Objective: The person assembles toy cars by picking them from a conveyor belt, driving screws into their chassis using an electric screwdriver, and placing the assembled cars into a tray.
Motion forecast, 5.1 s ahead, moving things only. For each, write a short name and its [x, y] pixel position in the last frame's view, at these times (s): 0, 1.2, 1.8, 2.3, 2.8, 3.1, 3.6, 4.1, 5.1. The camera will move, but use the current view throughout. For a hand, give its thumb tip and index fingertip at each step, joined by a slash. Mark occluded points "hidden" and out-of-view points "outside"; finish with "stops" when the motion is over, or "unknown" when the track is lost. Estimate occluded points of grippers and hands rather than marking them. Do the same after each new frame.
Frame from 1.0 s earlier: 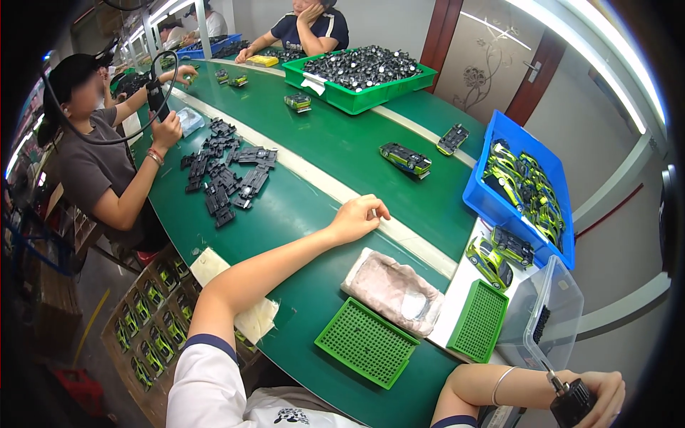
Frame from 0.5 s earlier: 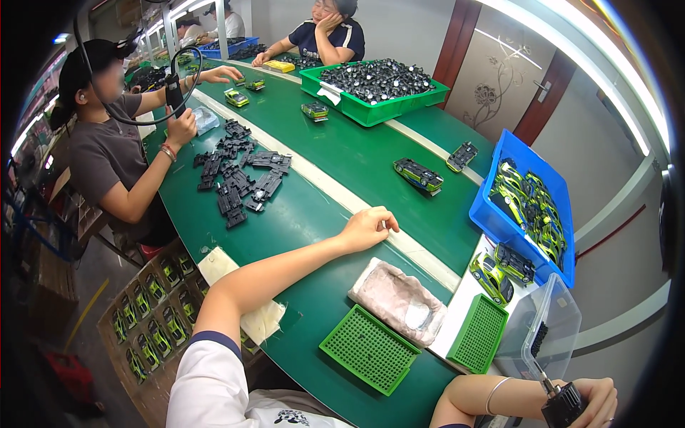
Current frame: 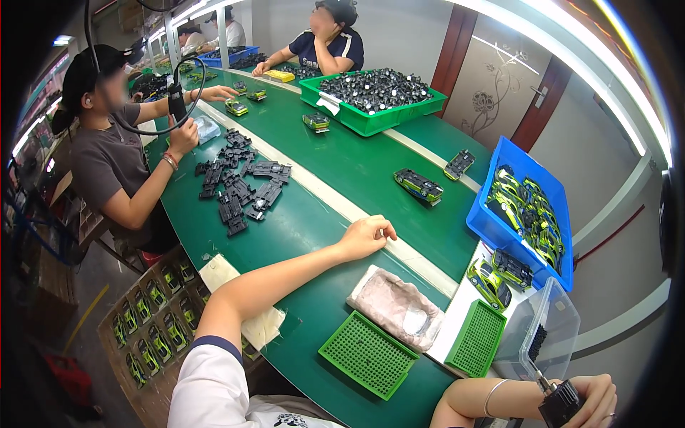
lime-green toy car with black chassis: [418, 187] [418, 187] [418, 187] [439, 197] [460, 269] [426, 307] [385, 294] [378, 286] [364, 274]
black electric screwdriver: [560, 406] hidden hidden [581, 393] [582, 385] [578, 360] [489, 335] [466, 327] [438, 224]
left hand: [383, 240]/[391, 239] [383, 241]/[390, 240] [381, 237]/[390, 231] [415, 202]/[422, 185] [403, 274]/[413, 257] [386, 314]/[396, 299] [376, 310]/[403, 268] [369, 309]/[397, 273] [368, 309]/[391, 276]

